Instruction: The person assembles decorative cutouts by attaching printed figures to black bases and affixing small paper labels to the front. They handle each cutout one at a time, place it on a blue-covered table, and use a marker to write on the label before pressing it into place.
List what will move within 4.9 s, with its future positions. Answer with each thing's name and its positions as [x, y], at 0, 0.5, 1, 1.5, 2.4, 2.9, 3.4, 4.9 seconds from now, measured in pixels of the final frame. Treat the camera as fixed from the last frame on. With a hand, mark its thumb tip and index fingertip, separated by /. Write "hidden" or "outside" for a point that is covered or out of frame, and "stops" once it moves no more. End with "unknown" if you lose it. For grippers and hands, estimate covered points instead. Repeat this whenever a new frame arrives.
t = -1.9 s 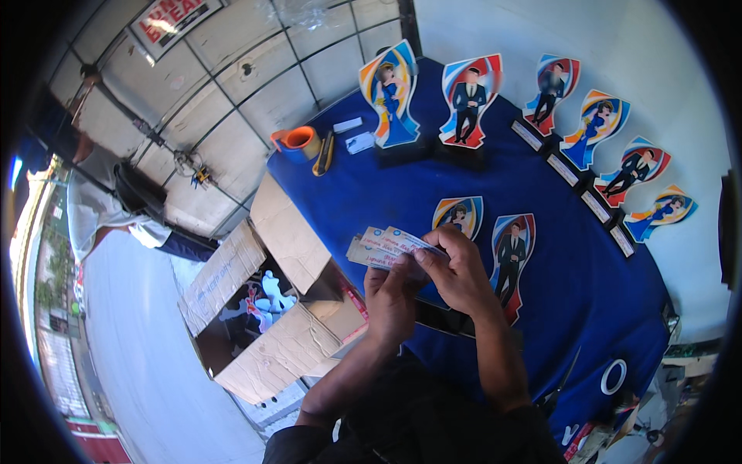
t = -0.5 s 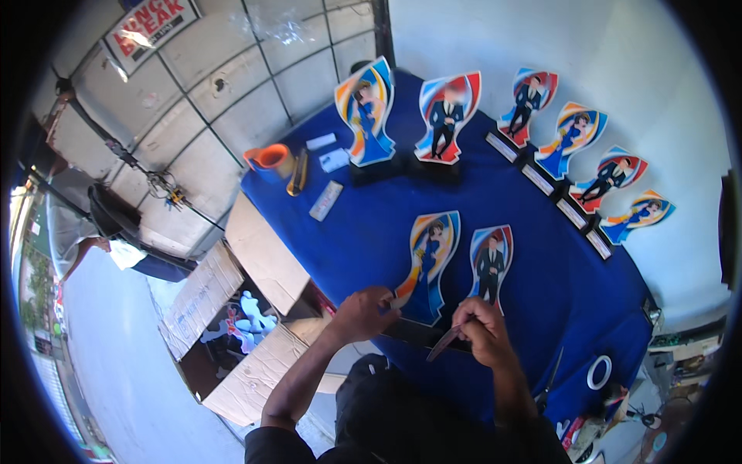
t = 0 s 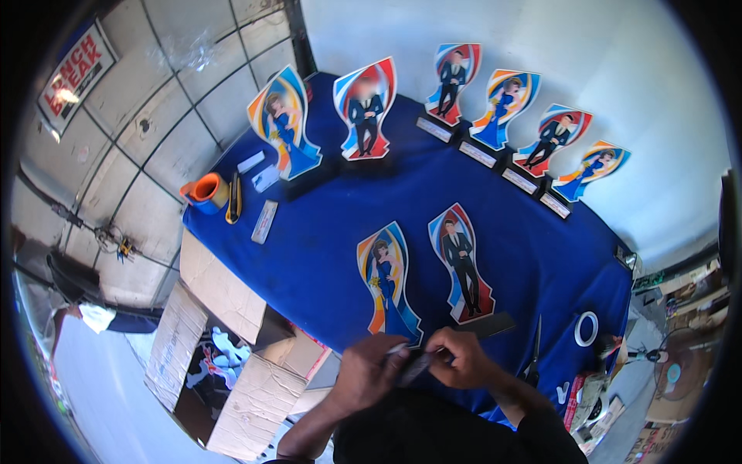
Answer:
white printed sticker label: [412, 365] [393, 357] [381, 354] [377, 359] [379, 362] [380, 359] [382, 356] [382, 363]
right hand: [431, 359]/[434, 345] [410, 353]/[408, 340] [408, 356]/[400, 340] [407, 356]/[395, 346] [407, 359]/[399, 349] stops

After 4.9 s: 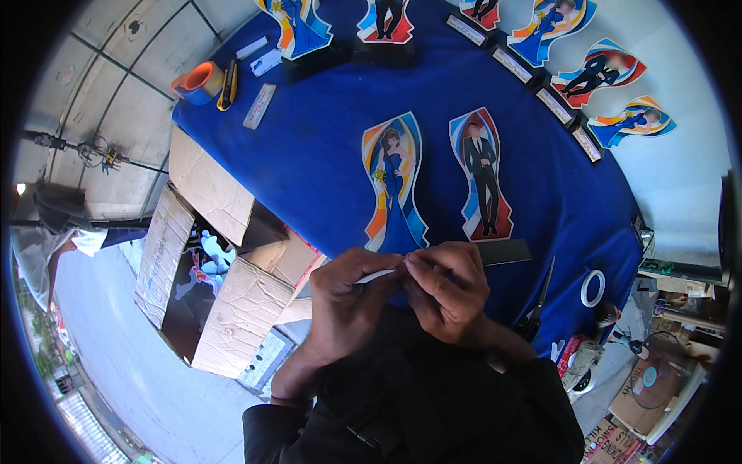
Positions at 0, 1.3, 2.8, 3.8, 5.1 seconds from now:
white printed sticker label: [378, 276] [383, 266] [397, 263] [437, 227] hidden
left hand: [394, 277]/[400, 261] [401, 267]/[404, 257] [395, 262]/[404, 251] [415, 220]/[417, 198] [417, 257]/[424, 236]
right hand: [410, 279]/[406, 255] [414, 281]/[414, 253] [429, 274]/[432, 262] [464, 218]/[475, 196] [431, 254]/[435, 233]

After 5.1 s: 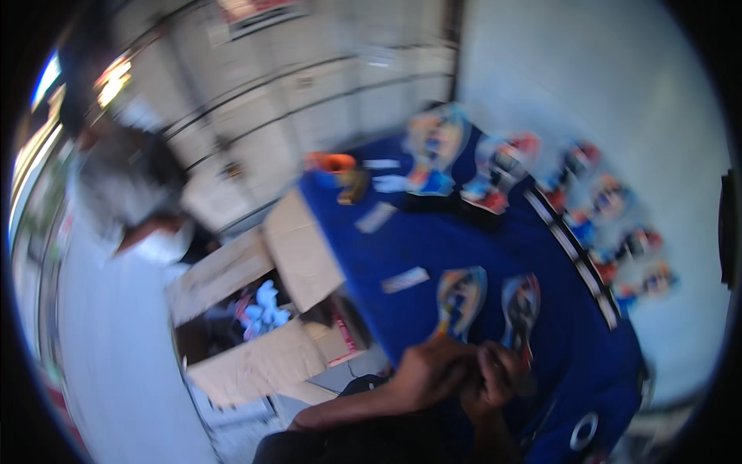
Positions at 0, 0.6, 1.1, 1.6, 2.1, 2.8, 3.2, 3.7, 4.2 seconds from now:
white printed sticker label: hidden hidden hidden hidden [481, 363] [493, 378] [465, 373] [421, 359] [454, 330]
left hand: [463, 366]/[473, 352] [463, 360]/[471, 357] [469, 369]/[482, 360] [465, 372]/[478, 364] [469, 374]/[481, 366] [481, 382]/[493, 371] [458, 371]/[465, 367] [352, 326]/[349, 324] [255, 320]/[245, 308]
right hand: [472, 366]/[482, 351] [471, 373]/[492, 355] [480, 374]/[491, 361] [475, 375]/[488, 361] [470, 380]/[492, 363] [487, 382]/[496, 380] [459, 380]/[464, 380] [445, 377]/[455, 376] [445, 381]/[461, 358]

